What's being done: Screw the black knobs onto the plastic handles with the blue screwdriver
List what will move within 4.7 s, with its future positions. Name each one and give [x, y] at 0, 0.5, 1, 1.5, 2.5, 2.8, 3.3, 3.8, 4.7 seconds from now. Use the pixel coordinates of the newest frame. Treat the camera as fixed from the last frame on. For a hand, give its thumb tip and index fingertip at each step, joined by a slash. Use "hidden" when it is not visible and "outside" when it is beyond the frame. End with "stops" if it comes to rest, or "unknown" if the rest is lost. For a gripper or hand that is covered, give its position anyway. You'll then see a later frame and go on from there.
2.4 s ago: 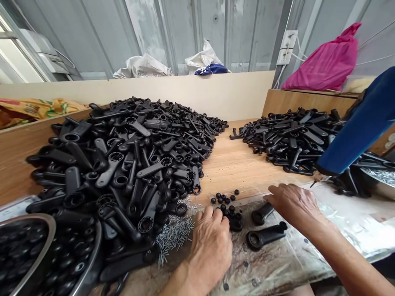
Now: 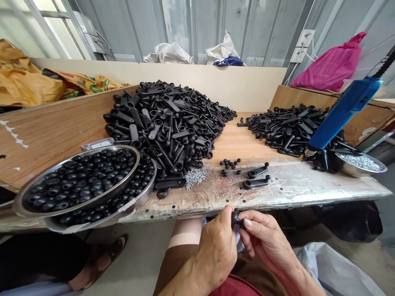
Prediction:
black plastic handle: [235, 220] [245, 201] [273, 186] stops
black plastic handle: hidden hidden hidden hidden hidden hidden [228, 244] [228, 248] [228, 255]
small black knob: [241, 222] hidden hidden hidden hidden hidden [289, 183] stops
small black knob: hidden hidden hidden hidden hidden [285, 189] [272, 233] [268, 288] [257, 249]
left hand: [229, 228]/[234, 210] [245, 214]/[251, 204] unknown
right hand: [244, 220]/[236, 223] [246, 208]/[239, 203] [283, 187]/[282, 188] [250, 163]/[239, 164] [262, 165]/[253, 166] [285, 190]/[277, 190] [278, 237]/[263, 232] outside/[256, 288] [257, 254]/[248, 248]

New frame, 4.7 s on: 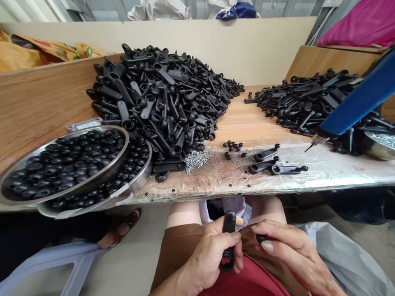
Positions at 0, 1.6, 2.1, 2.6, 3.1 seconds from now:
black plastic handle: [228, 240] [254, 222] [250, 204] [281, 188] [273, 183]
small black knob: [261, 238] [265, 223] [290, 196] [306, 179] [297, 172]
left hand: [241, 234]/[244, 225] [249, 226]/[247, 204] [251, 209]/[261, 197] unknown
right hand: [260, 244]/[251, 238] [269, 224]/[263, 219] [262, 204]/[256, 199] [300, 176]/[298, 180] [289, 167]/[294, 163]

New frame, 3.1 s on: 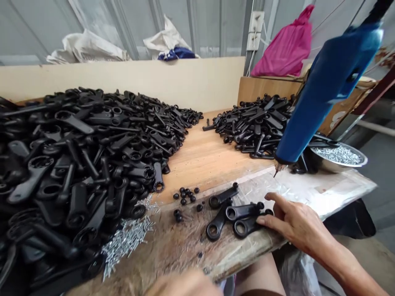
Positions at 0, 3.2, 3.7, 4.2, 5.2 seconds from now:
black plastic handle: [250, 225] [235, 236] stops
small black knob: [268, 214] [251, 222] stops

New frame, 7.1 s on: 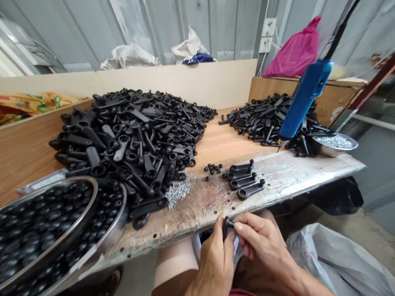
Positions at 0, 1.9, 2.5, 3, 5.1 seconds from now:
black plastic handle: [241, 168] [241, 168] [235, 166] [230, 169] [236, 168]
black plastic handle: [250, 191] [250, 191] [253, 185] [249, 190] [242, 187]
black plastic handle: [226, 227] [252, 194] [255, 192] [248, 197] hidden
left hand: [228, 230]/[225, 211] [222, 210]/[221, 193] [264, 198]/[246, 170] [255, 206]/[241, 173] [210, 199]/[222, 192]

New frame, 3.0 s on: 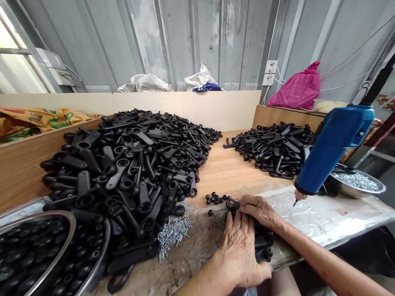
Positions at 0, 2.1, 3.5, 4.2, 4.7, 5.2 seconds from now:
black plastic handle: [238, 206] [246, 205] stops
black plastic handle: [263, 240] [254, 235] stops
handful of silver screws: hidden outside [227, 217] [220, 223] [229, 219] [226, 219]
left hand: [275, 271]/[252, 213] [215, 253]/[232, 248] [222, 196]/[234, 189] [210, 204]/[227, 197] [220, 196]/[236, 195] [215, 195]/[231, 192]
right hand: [236, 205]/[243, 212] [242, 290]/outside [236, 217]/[238, 219] [256, 196]/[256, 203] [248, 194]/[243, 200] [232, 211]/[232, 218]

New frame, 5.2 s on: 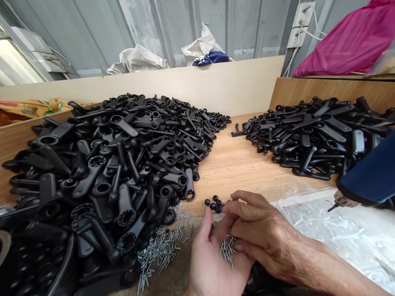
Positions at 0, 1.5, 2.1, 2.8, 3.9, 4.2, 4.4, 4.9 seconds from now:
handful of silver screws: [228, 249] [221, 246] [232, 252] [231, 255] [228, 250] [228, 251] [232, 254] [231, 257]
left hand: [214, 206]/[237, 207] [205, 210]/[231, 207] [216, 206]/[245, 212] [215, 206]/[247, 209] [205, 206]/[240, 205] [209, 205]/[242, 208] [211, 205]/[243, 212] [210, 205]/[240, 207]
right hand: [237, 239]/[237, 251] [273, 229]/[269, 239] [258, 237]/[241, 236] [243, 231]/[239, 245] [278, 242]/[277, 249] [281, 245]/[276, 244] [267, 240]/[254, 243] [245, 244]/[241, 257]

